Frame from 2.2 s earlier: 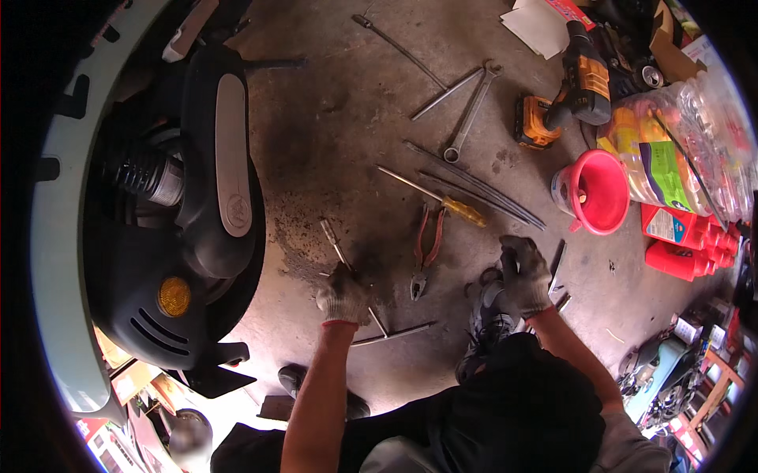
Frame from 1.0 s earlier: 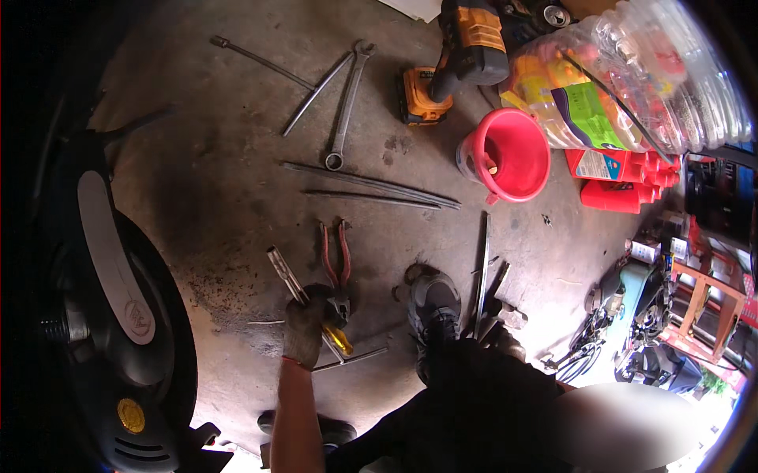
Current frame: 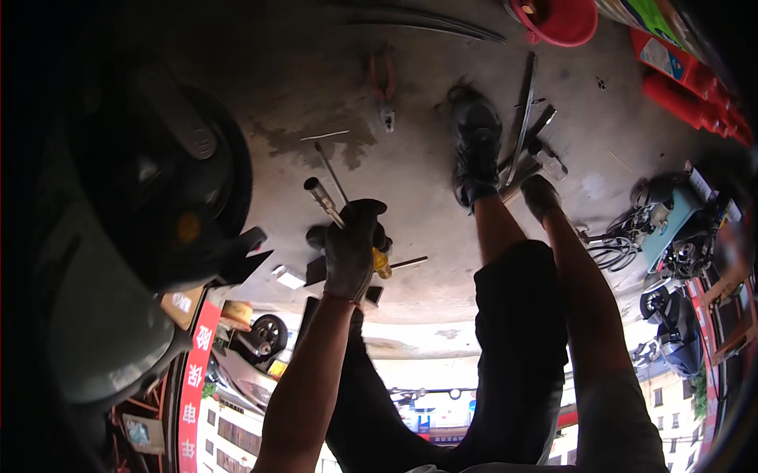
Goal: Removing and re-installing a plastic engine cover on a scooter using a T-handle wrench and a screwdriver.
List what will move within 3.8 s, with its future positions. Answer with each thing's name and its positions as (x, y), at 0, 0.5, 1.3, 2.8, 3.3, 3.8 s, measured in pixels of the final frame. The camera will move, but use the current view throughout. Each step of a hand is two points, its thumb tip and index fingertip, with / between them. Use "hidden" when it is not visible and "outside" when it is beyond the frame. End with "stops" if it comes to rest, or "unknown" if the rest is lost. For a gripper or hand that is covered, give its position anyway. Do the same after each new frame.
long T-handle socket wrench: (351, 233) (311, 340) (386, 434) hidden hidden (241, 402)
screwdriver with translucent yellow handle: (354, 218) (304, 373) (384, 438) hidden hidden (241, 407)
small flat white box: (288, 278) (288, 278) (288, 278) (283, 307) (326, 440) hidden
left hand: (372, 209)/(382, 209) (326, 358)/(325, 349) (385, 428)/(389, 426) (413, 406)/(418, 405) (315, 392)/(318, 384) (238, 397)/(242, 395)
right hand: (526, 189)/(528, 186) (555, 274)/(556, 273) (612, 295)/(619, 292) (288, 304)/(276, 292) (346, 441)/(344, 426) unknown

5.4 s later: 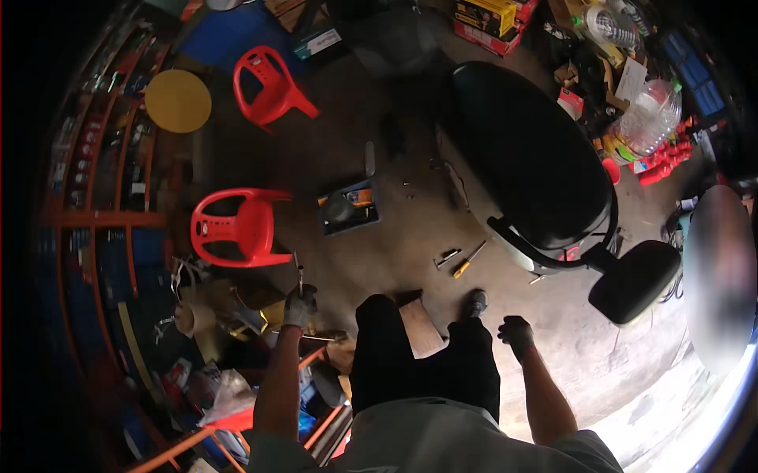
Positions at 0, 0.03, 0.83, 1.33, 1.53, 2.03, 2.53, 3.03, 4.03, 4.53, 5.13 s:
long T-handle socket wrench: (301, 296) (301, 287) (417, 228) (416, 233) (419, 231) (442, 221) (427, 242) stops
screwdriver with translucent yellow handle: (298, 289) (298, 280) (416, 225) (421, 230) (415, 232) (439, 225) (439, 242) stops
low wooden stool: (419, 326) (419, 326) (403, 302) stops
short T-handle socket wrench: (447, 258) (447, 258) (447, 258) (447, 258) (447, 258) (449, 258) (451, 261) (451, 257) (454, 235) (453, 235) (480, 251)
small metal bolt: hidden hidden (413, 198) (413, 198) (413, 198) (413, 198) (416, 198) (420, 199) (464, 224) (464, 224) (491, 243)
left hand: (315, 293)/(316, 294) (313, 283)/(314, 285) (409, 233)/(410, 231) (416, 235)/(418, 230) (413, 236)/(417, 230) (438, 229)/(439, 225) (417, 204)/(418, 194) (421, 201)/(423, 197) (466, 221)/(465, 222) (466, 221)/(465, 222) (497, 242)/(494, 244)
right hand: (508, 327)/(503, 327) (502, 320)/(497, 319) (404, 312)/(409, 309) (403, 271)/(406, 270) (421, 262)/(423, 262) (441, 260)/(448, 269) (444, 263)/(447, 271) (444, 260)/(445, 261) (445, 244)/(444, 239) (444, 244)/(443, 239) (472, 258)/(472, 252)

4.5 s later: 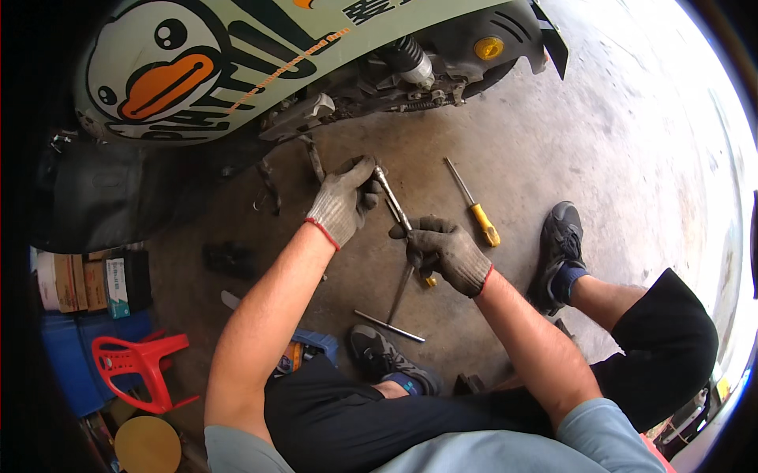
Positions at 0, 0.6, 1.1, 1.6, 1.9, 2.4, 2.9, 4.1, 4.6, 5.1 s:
short T-handle socket wrench: (396, 206) (464, 147) (481, 125) (483, 122) (484, 122) (484, 119) (473, 118) (479, 125) (474, 128) (488, 126)
small metal bolt: (375, 166) (449, 105) hidden hidden hidden hidden hidden hidden hidden hidden
left hand: (371, 159)/(376, 165) (451, 101)/(456, 112) (475, 95)/(470, 87) (471, 87)/(467, 81) (477, 92)/(468, 83) (476, 94)/(470, 84) (459, 92)/(446, 64) (482, 96)/(485, 104) (483, 98)/(484, 103) (490, 91)/(487, 84)
right hand: (412, 239)/(398, 237) (477, 173)/(460, 172) (491, 143)/(479, 144) (495, 139)/(480, 141) (493, 146)/(479, 143) (494, 148)/(478, 135) (484, 144)/(471, 141) (505, 145)/(487, 148) (492, 174)/(497, 170) (506, 165)/(497, 172)

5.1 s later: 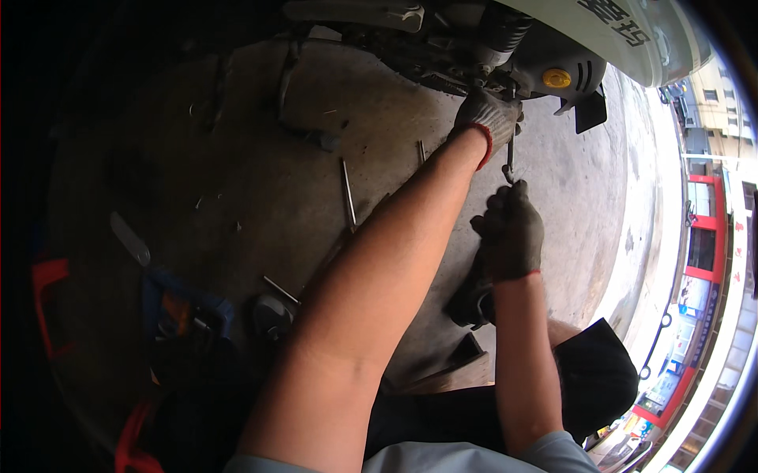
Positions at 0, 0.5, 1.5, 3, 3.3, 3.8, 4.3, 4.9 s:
short T-handle socket wrench: (512, 136) (517, 135) (514, 137) (505, 134) (510, 129) (518, 137) (508, 133) (508, 119)
left hand: (517, 106)/(519, 99) (520, 108)/(513, 100) (522, 107)/(521, 100) (525, 106)/(517, 101) (526, 101)/(519, 94) (531, 111)/(528, 107) (527, 103)/(521, 101) (527, 85)/(522, 88)
right hand: (517, 180)/(503, 182) (521, 175)/(506, 175) (516, 172)/(503, 171) (502, 180)/(493, 176) (517, 166)/(502, 165) (517, 174)/(503, 176) (503, 173)/(486, 174) (523, 154)/(495, 157)

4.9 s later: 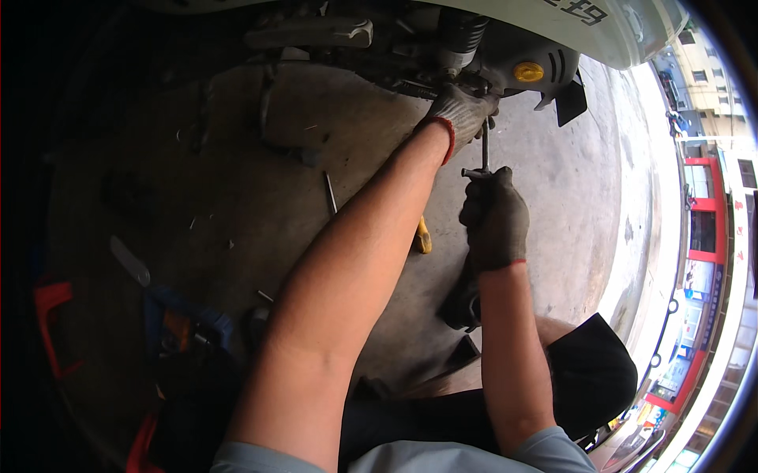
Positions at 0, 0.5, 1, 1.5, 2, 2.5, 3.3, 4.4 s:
short T-handle socket wrench: (486, 134) (488, 141) (487, 139) (484, 142) (494, 133) (420, 165) (386, 178) (376, 173)
small metal bolt: (231, 244) (231, 244) (231, 244) (231, 244) (231, 244) (214, 228) hidden (362, 129)
left hand: (503, 96)/(498, 99) (502, 103)/(501, 105) (501, 107)/(497, 109) (503, 110)/(503, 109) (460, 125)/(453, 131) (238, 237)/(219, 228) (302, 156)/(304, 162) (343, 121)/(351, 125)
right hand: (503, 169)/(474, 174) (478, 182)/(500, 152) (501, 156)/(480, 149) (492, 182)/(478, 177) (508, 167)/(490, 148) (434, 196)/(418, 186) (407, 208)/(394, 202) (396, 216)/(388, 207)

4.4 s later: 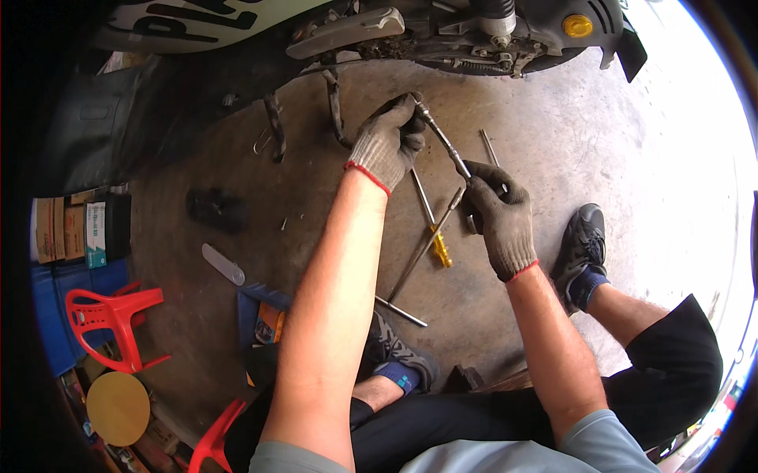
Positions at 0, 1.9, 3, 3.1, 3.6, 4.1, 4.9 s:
short T-handle socket wrench: (448, 144) (419, 90) (406, 81) (404, 78) (385, 92) stops
small metal bolt: (417, 99) (408, 36) hidden hidden hidden hidden hidden
left hand: (405, 101)/(414, 103) (416, 58)/(409, 43) (383, 133)/(425, 138) (382, 132)/(420, 132) (392, 149)/(403, 159) (397, 155)/(398, 158) (404, 150)/(404, 158)
right hand: (472, 184)/(464, 176) (426, 112)/(411, 106) (401, 105)/(390, 109) (398, 103)/(384, 108) (391, 104)/(377, 112) (400, 94)/(385, 103) (391, 97)/(378, 103)

